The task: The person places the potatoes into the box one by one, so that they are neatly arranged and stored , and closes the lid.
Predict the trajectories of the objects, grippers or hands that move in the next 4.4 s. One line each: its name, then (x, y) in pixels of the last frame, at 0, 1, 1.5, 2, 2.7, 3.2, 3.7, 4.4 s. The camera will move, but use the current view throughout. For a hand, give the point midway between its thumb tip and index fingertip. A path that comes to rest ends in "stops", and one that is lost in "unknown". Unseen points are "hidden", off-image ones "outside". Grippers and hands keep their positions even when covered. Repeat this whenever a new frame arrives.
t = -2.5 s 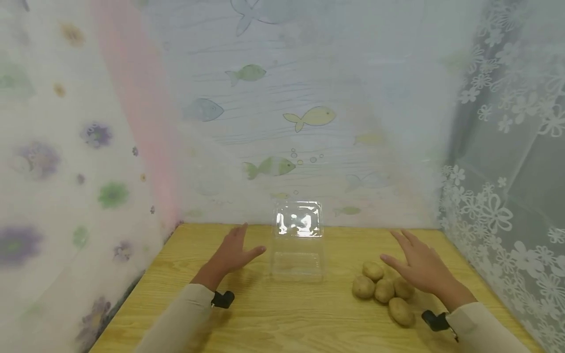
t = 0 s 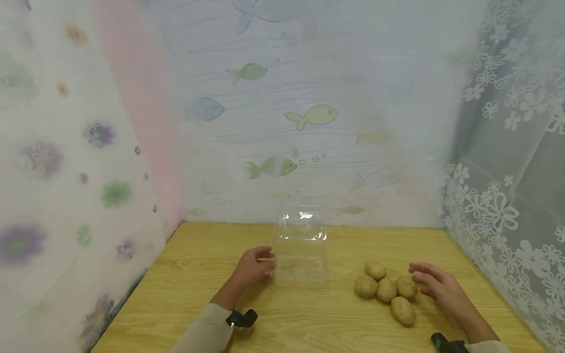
clear plastic clamshell box: (300, 249) (301, 262) (303, 265) stops
left hand: (272, 255) (270, 267) stops
right hand: (410, 266) (405, 273) (405, 277) stops

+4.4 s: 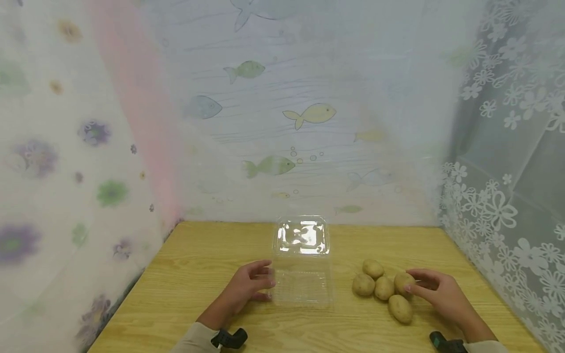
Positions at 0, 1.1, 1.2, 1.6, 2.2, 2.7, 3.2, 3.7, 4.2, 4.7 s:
yellow potato: (404, 283) (401, 270) (400, 269) (393, 261) (387, 254) (379, 249) (369, 247) (357, 246) (347, 246) (343, 245)
right hand: (402, 277) (399, 265) (398, 263) (394, 254) (384, 248) (376, 244) (365, 245) (353, 245) (344, 243) (340, 244)

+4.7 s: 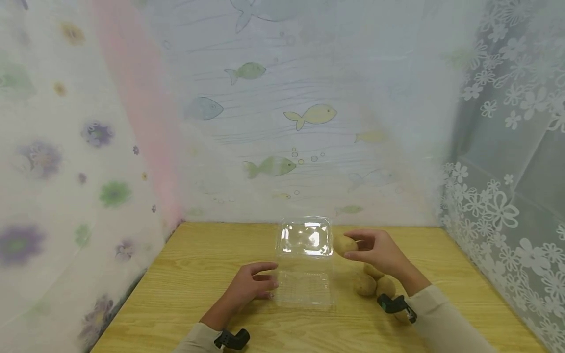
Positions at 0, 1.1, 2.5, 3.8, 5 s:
yellow potato: (345, 246) (326, 251) (304, 256) (295, 261) (288, 269)
right hand: (342, 245) (323, 251) (301, 257) (292, 263) (287, 270)

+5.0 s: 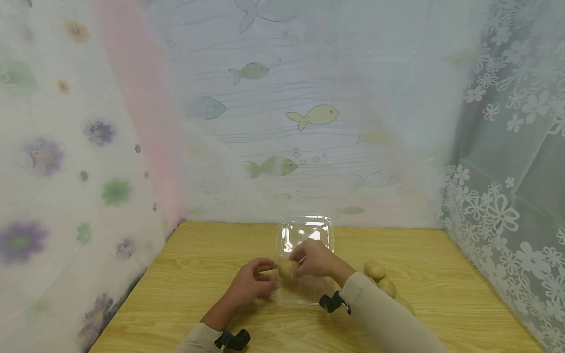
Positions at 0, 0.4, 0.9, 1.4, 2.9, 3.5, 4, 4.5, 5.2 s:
right hand: (288, 271) (286, 275) (286, 273) (288, 271) (290, 271) (302, 266) (316, 260) (329, 258) (352, 256)

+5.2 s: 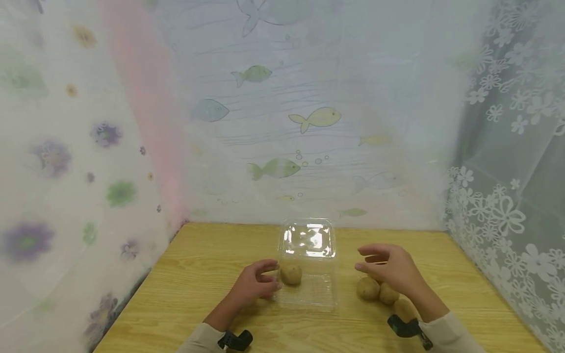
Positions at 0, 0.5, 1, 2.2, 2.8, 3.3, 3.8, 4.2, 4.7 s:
right hand: (355, 257) (371, 255) (378, 255) (373, 267) (374, 268) (374, 268) (375, 267) stops

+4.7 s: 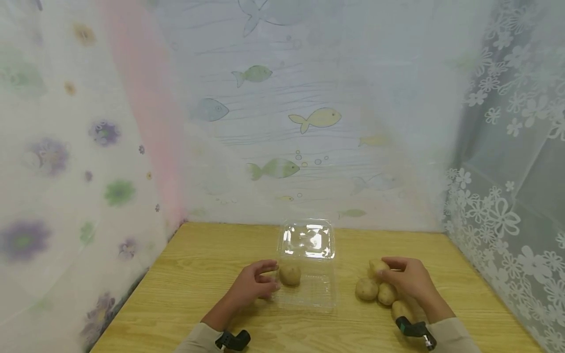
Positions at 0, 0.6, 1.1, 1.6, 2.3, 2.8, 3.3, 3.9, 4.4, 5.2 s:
yellow potato: (380, 271) (377, 261) (373, 257) (368, 255) (355, 254) (345, 257) (333, 258) (323, 260) (318, 266) (312, 272)
right hand: (376, 265) (374, 258) (371, 253) (364, 250) (351, 251) (341, 253) (330, 256) (320, 259) (314, 264) (309, 270)

